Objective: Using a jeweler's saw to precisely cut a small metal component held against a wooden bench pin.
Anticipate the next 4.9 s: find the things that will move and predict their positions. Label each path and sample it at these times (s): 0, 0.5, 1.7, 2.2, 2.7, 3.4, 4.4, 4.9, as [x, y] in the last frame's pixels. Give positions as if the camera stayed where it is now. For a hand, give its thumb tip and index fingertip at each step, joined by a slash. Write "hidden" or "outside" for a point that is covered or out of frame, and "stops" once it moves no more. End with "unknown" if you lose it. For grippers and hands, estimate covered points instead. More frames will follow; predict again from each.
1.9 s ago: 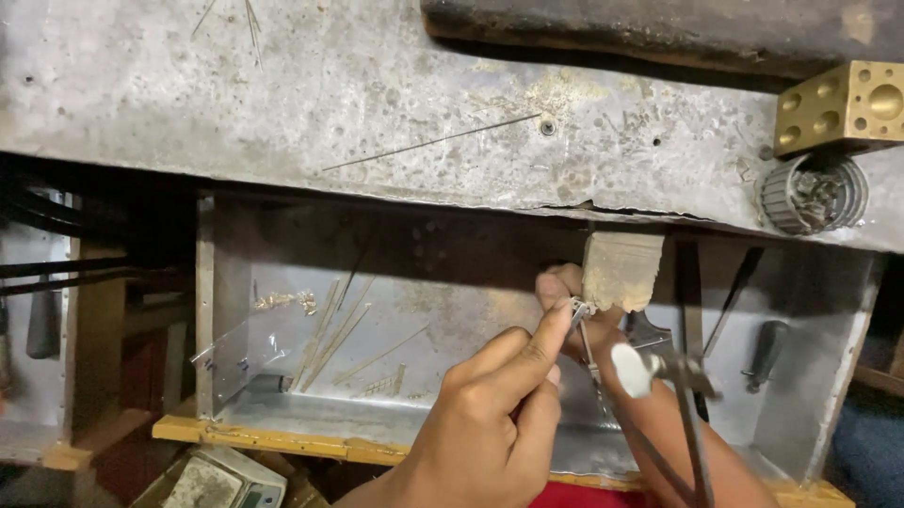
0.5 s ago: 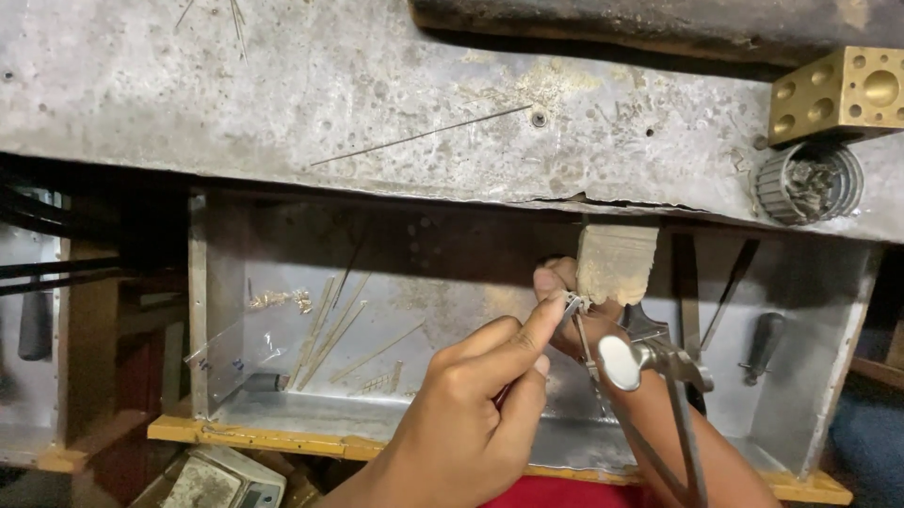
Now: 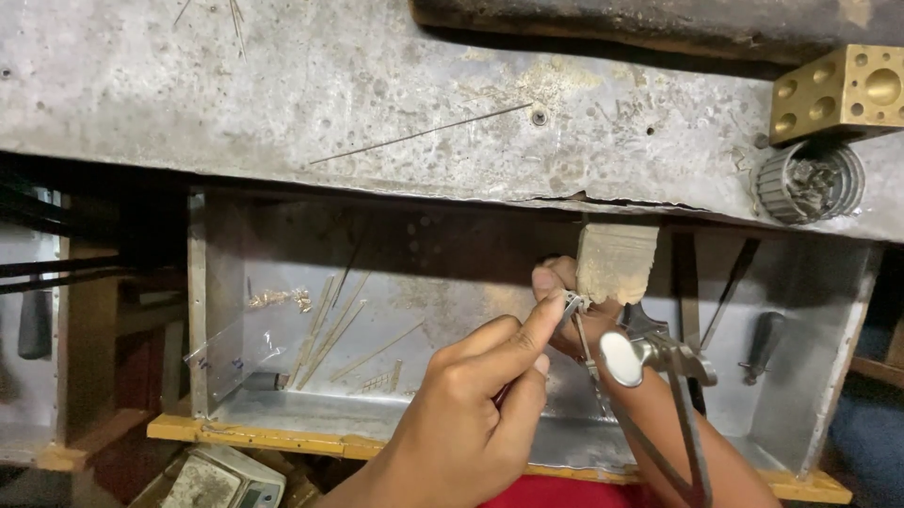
jeweler's saw: [672, 381] [661, 367] [656, 375] [650, 369] [656, 373] [660, 371] [667, 376] [668, 377]
right hand: [539, 272]/[577, 304] [531, 271]/[573, 304] [594, 245]/[597, 288] [541, 274]/[571, 300] [566, 254]/[577, 288] [586, 246]/[589, 288] [544, 274]/[582, 303] [540, 271]/[571, 303]

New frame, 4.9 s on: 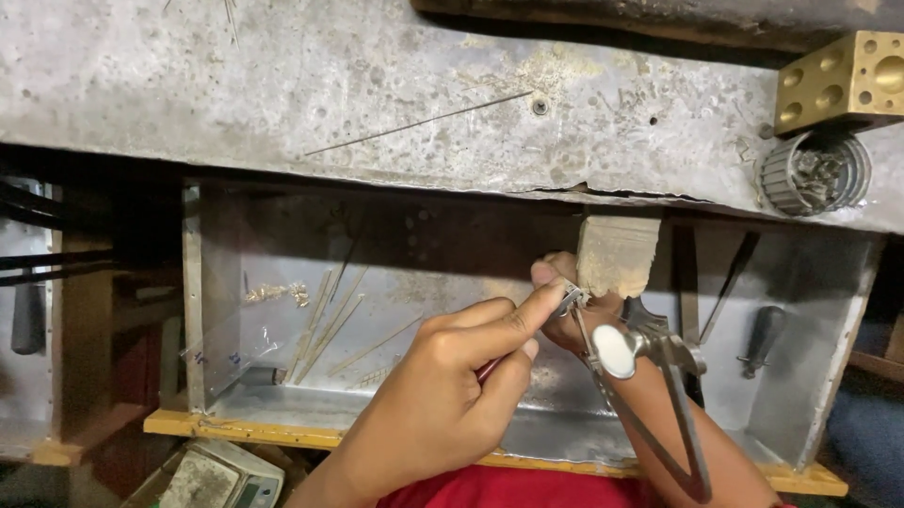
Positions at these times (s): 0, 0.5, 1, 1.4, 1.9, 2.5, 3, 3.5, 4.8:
jeweler's saw: [667, 373] [661, 360] [656, 354] [675, 354] [667, 364] [658, 346] [660, 362] stops
right hand: [539, 267]/[570, 298] [548, 267]/[566, 292] [534, 267]/[561, 294] [547, 274]/[561, 294] [588, 287]/[579, 292] [530, 265]/[552, 294] [534, 266]/[545, 291] [559, 269]/[567, 288] [533, 270]/[554, 295]

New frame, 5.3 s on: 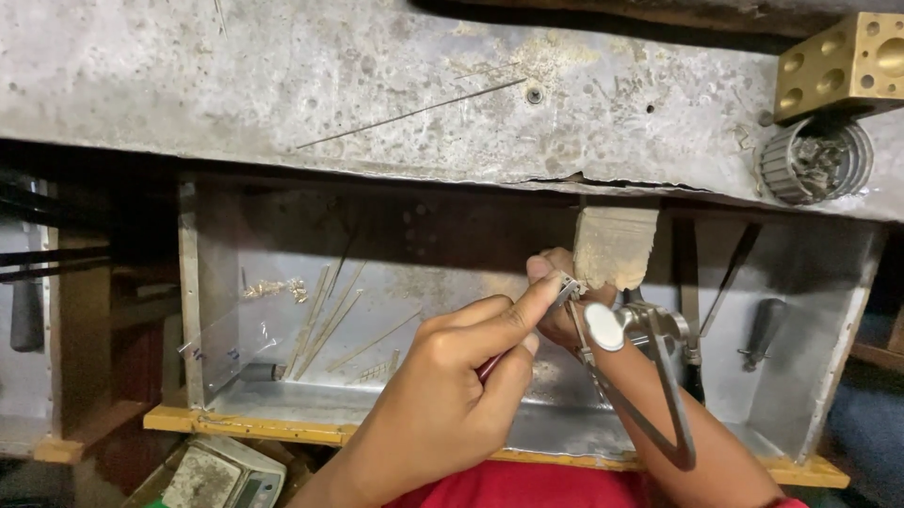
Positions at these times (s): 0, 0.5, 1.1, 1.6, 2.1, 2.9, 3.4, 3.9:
jeweler's saw: [657, 349] [648, 340] [638, 327] [656, 342] [654, 348] [648, 344] [641, 333] [668, 339]
right hand: [539, 262]/[554, 287] [527, 263]/[563, 284] [518, 264]/[553, 290] [561, 266]/[561, 287] [558, 259]/[567, 272] [542, 267]/[576, 281] [539, 258]/[565, 280] [544, 250]/[570, 276]

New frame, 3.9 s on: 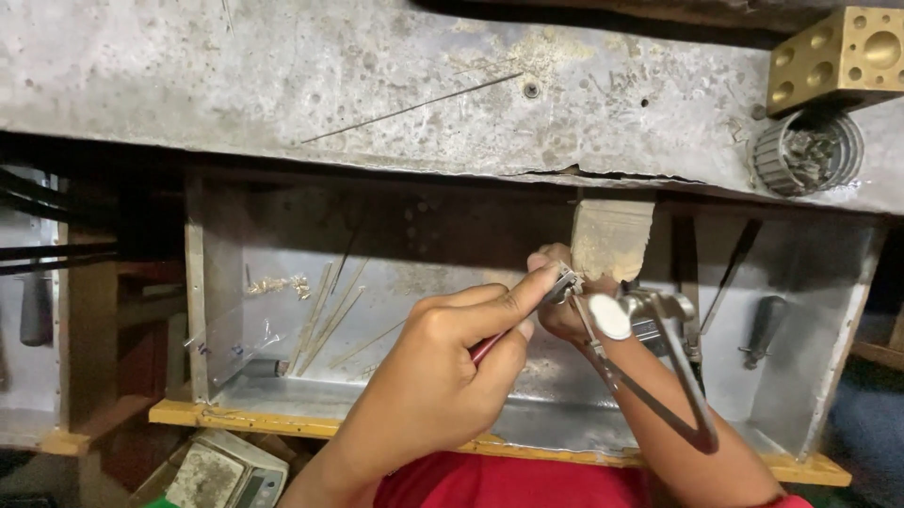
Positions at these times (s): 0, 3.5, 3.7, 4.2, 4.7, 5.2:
jeweler's saw: [667, 336] [621, 327] [633, 341] [662, 367] [617, 324] [629, 331]
red-handled pliers: [557, 292] [478, 358] stops
small silver metal component: [572, 279] [549, 274] stops
left hand: [518, 328]/[563, 270] [506, 332]/[543, 267] stops
right hand: [544, 248]/[570, 274] [526, 259]/[556, 292] [539, 264]/[567, 291] [532, 256]/[567, 290] [523, 262]/[553, 300] [536, 262]/[557, 295]

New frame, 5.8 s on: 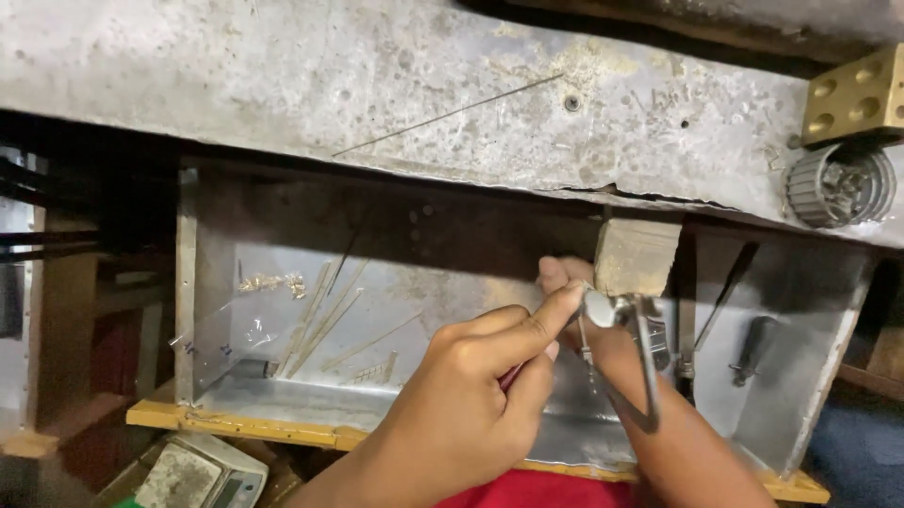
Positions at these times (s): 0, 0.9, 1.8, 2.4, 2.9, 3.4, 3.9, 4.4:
jeweler's saw: [643, 336] [633, 330] [661, 358] [680, 360] [677, 358] [641, 336] [650, 349] [684, 361]
red-handled pliers: [508, 377] [512, 373] [514, 375] [516, 384] [588, 308] [521, 378] stops
small silver metal component: [588, 288] [597, 287] [601, 293] [602, 300] [606, 296] [601, 287] stops
right hand: [544, 261]/[555, 287] [543, 275]/[570, 302] [546, 260]/[569, 293] [548, 265]/[587, 292] [571, 275]/[585, 288] [543, 265]/[541, 283] [551, 261]/[543, 277] [551, 265]/[573, 288]

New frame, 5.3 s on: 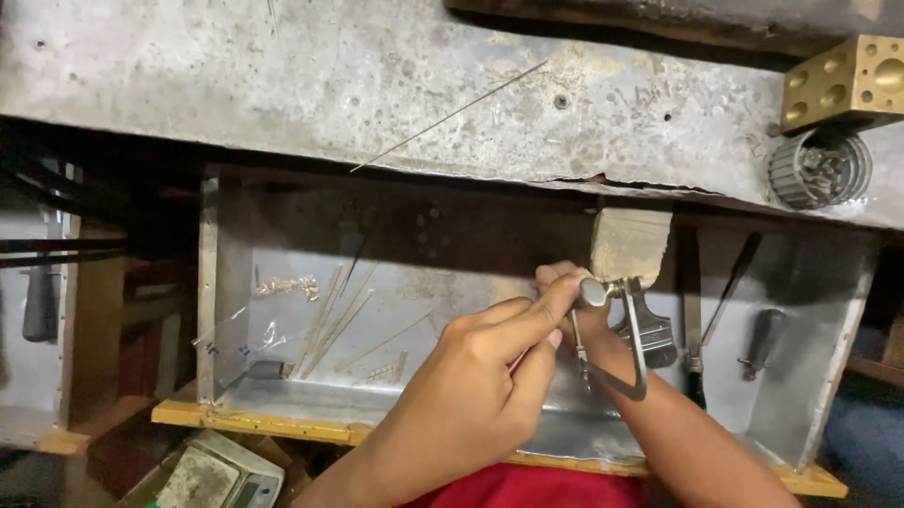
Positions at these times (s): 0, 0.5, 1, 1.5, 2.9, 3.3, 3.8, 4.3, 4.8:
jeweler's saw: [631, 320] [649, 329] [683, 324] [636, 303] [685, 345] [675, 326] [638, 301] [632, 311] [652, 318]
right hand: [541, 275]/[548, 293] [549, 265]/[554, 290] [551, 258]/[564, 287] [553, 281]/[557, 288] [582, 261]/[551, 262] [551, 266]/[564, 287] [544, 264]/[543, 282] [561, 274]/[545, 279] [555, 257]/[548, 280]

